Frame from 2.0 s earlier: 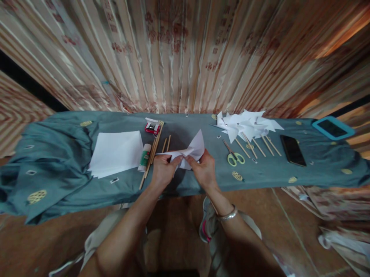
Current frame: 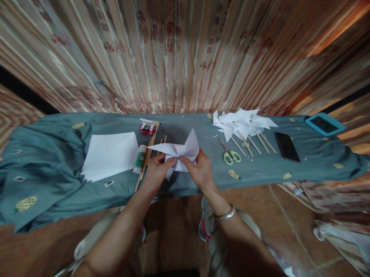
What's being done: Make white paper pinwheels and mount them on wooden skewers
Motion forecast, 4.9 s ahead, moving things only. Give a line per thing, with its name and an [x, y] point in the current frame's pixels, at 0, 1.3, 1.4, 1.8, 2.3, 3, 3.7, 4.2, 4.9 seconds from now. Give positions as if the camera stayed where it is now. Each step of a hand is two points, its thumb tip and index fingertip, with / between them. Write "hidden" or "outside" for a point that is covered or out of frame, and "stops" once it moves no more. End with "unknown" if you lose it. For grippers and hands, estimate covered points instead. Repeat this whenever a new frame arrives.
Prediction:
white paper pinwheel: [179, 155] [179, 161] [179, 161] [190, 150] [201, 148] [177, 204] [179, 169] [183, 162] [205, 144]
left hand: [178, 158]/[176, 158] [181, 164]/[178, 162] [181, 164]/[178, 161] [183, 163]/[180, 159] [175, 165]/[170, 160] [148, 155]/[164, 160] [171, 159]/[168, 151] [136, 144]/[137, 142] [134, 136]/[137, 134]
right hand: [181, 156]/[184, 149] [179, 162]/[182, 156] [180, 162]/[182, 156] [191, 152]/[192, 148] [201, 151]/[204, 145] [195, 200]/[183, 188] [179, 172]/[183, 162] [184, 164]/[186, 155] [206, 148]/[207, 140]

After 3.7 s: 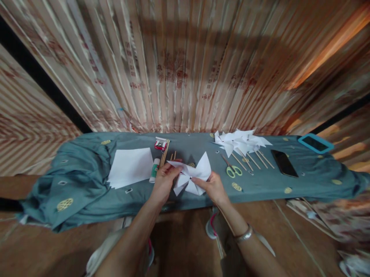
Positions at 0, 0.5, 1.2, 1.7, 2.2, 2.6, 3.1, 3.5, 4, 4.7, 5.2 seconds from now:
white paper pinwheel: [191, 176] [194, 170] [211, 157] [213, 155] [208, 151] [217, 152] [218, 166] [221, 168] [210, 164] [200, 182] [197, 181]
wooden skewer: [175, 156] [175, 156] [175, 156] [173, 168] [178, 155] [186, 161] [184, 179] [187, 181] [192, 174] [200, 169] [197, 167]
left hand: [185, 167]/[181, 161] [160, 155]/[158, 154] [154, 150]/[155, 149] [173, 159]/[176, 159] [177, 157]/[179, 151] [189, 151]/[188, 148] [185, 160]/[184, 156] [186, 161]/[186, 157] [197, 165]/[194, 163] [201, 176]/[198, 179] [199, 174]/[200, 174]
right hand: [191, 178]/[193, 172] [195, 172]/[195, 166] [211, 159]/[212, 154] [213, 159]/[215, 158] [208, 154]/[209, 150] [216, 155]/[216, 150] [218, 161]/[218, 156] [221, 162]/[221, 155] [210, 167]/[208, 160] [214, 186]/[204, 168] [207, 186]/[201, 169]

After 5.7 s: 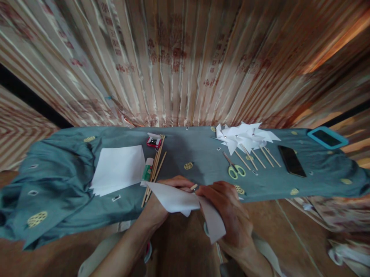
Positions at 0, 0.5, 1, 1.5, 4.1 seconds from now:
white paper pinwheel: [193, 203] [194, 203] [192, 204] [191, 205] [202, 213]
left hand: [194, 190]/[196, 189] [192, 192]/[194, 191] [190, 192]/[190, 190] [188, 193]/[191, 193] [191, 202]/[195, 197]
right hand: [207, 206]/[200, 191] [203, 207]/[198, 191] [198, 208]/[197, 189] [199, 208]/[196, 190] [215, 215]/[206, 197]

